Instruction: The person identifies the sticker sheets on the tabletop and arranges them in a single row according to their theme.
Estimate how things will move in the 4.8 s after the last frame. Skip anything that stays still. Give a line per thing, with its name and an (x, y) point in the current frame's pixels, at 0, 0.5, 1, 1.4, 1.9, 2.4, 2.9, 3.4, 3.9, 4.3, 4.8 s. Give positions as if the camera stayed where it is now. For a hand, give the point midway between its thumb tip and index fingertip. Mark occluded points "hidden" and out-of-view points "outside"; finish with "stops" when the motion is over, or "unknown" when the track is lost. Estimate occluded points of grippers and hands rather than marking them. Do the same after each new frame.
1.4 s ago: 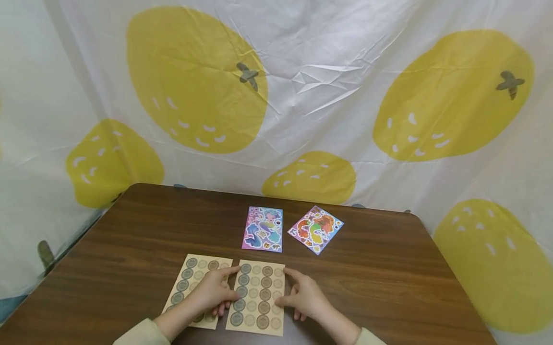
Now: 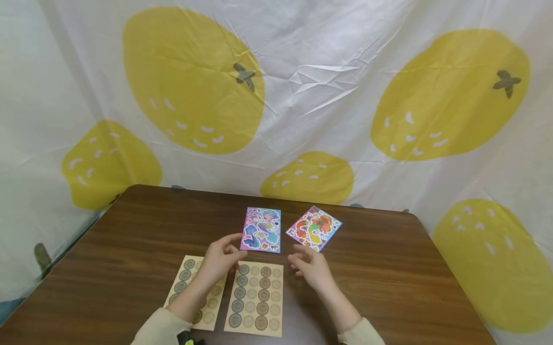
left hand: (249, 239) (249, 231) (247, 228) (248, 229) (248, 230) (248, 230) (251, 231) stops
right hand: (295, 246) (291, 240) (288, 237) (286, 236) stops

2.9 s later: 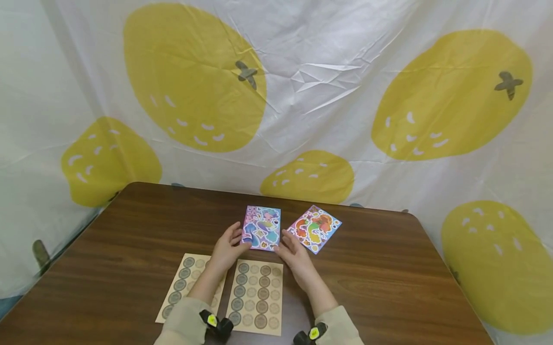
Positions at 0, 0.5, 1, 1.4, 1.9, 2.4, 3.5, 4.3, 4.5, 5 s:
blue-haired mermaid sticker sheet: (261, 228) (262, 226) (264, 227) (264, 225) (263, 227) (262, 227) (265, 225) (271, 235) stops
right hand: (283, 235) (283, 235) (283, 236) (282, 235) (282, 236) (282, 235) (286, 234) (291, 235) stops

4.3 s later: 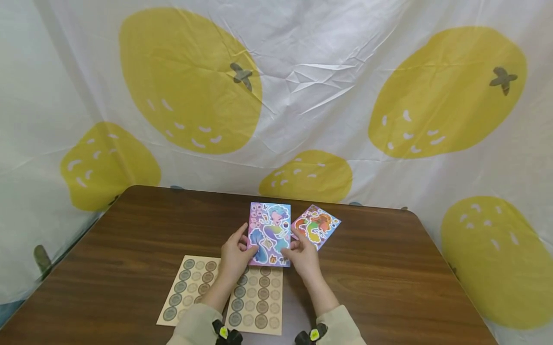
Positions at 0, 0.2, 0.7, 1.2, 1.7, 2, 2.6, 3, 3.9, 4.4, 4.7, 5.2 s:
blue-haired mermaid sticker sheet: (270, 235) (270, 235) (273, 236) (278, 237) (292, 245) (302, 252) (318, 268) (325, 278) (333, 291) (335, 296) stops
left hand: (257, 231) (258, 232) (260, 230) (264, 230) (276, 235) (284, 242) (298, 256) (304, 263) (312, 276) (314, 279) stops
right hand: (290, 235) (290, 235) (294, 233) (300, 235) (313, 242) (322, 248) (336, 261) (343, 264) (349, 273) (350, 277) (349, 279) (347, 281)

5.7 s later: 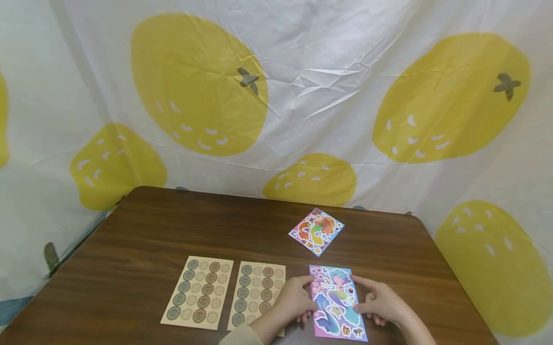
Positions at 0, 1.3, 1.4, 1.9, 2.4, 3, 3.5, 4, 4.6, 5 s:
left hand: (317, 286) (320, 282) (321, 281) (322, 271) (318, 257) (311, 239) (306, 227) (304, 223) stops
right hand: (351, 286) (349, 280) (349, 279) (350, 271) (354, 258) (350, 244) (343, 242) (339, 237) (333, 233) (332, 234)

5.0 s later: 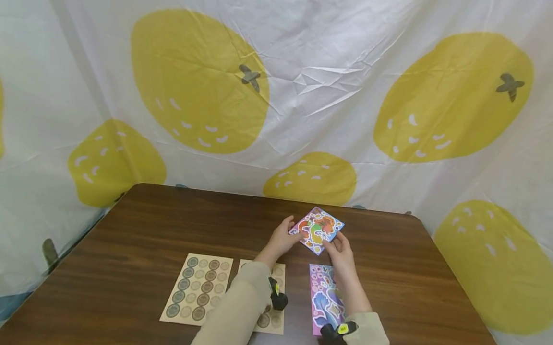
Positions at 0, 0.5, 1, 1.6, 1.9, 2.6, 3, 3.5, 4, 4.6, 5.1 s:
orange-haired mermaid sticker sheet: (316, 230) (317, 230) (318, 228) (318, 228) (318, 226) (315, 221) (315, 221) (320, 222) (322, 226) (328, 232) (333, 239)
left hand: (301, 221) (301, 223) (302, 223) (302, 224) (303, 224) (305, 225) (306, 226) (308, 228) (310, 230) (315, 232) (318, 236)
right hand: (332, 233) (331, 232) (331, 232) (329, 232) (328, 233) (325, 231) (328, 232) (331, 232) (336, 232) (343, 236) (349, 240)

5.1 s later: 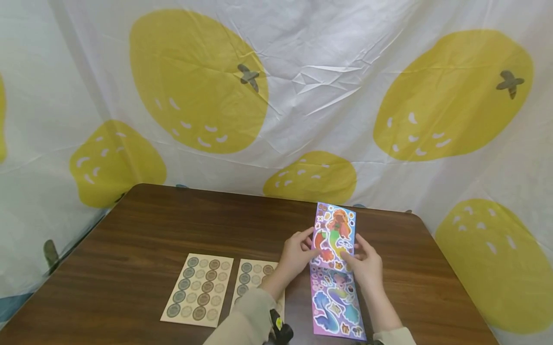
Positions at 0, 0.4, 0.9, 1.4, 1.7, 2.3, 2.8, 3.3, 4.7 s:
orange-haired mermaid sticker sheet: (334, 238) (338, 243) (348, 250) (358, 260) (364, 267) (376, 281) (384, 290) (388, 299) (386, 307)
left hand: (318, 235) (322, 237) (329, 243) (338, 251) (342, 256) (353, 269) (360, 276) (364, 284) (362, 289)
right hand: (349, 239) (354, 242) (363, 247) (372, 255) (377, 259) (389, 270) (397, 278) (401, 286) (397, 293)

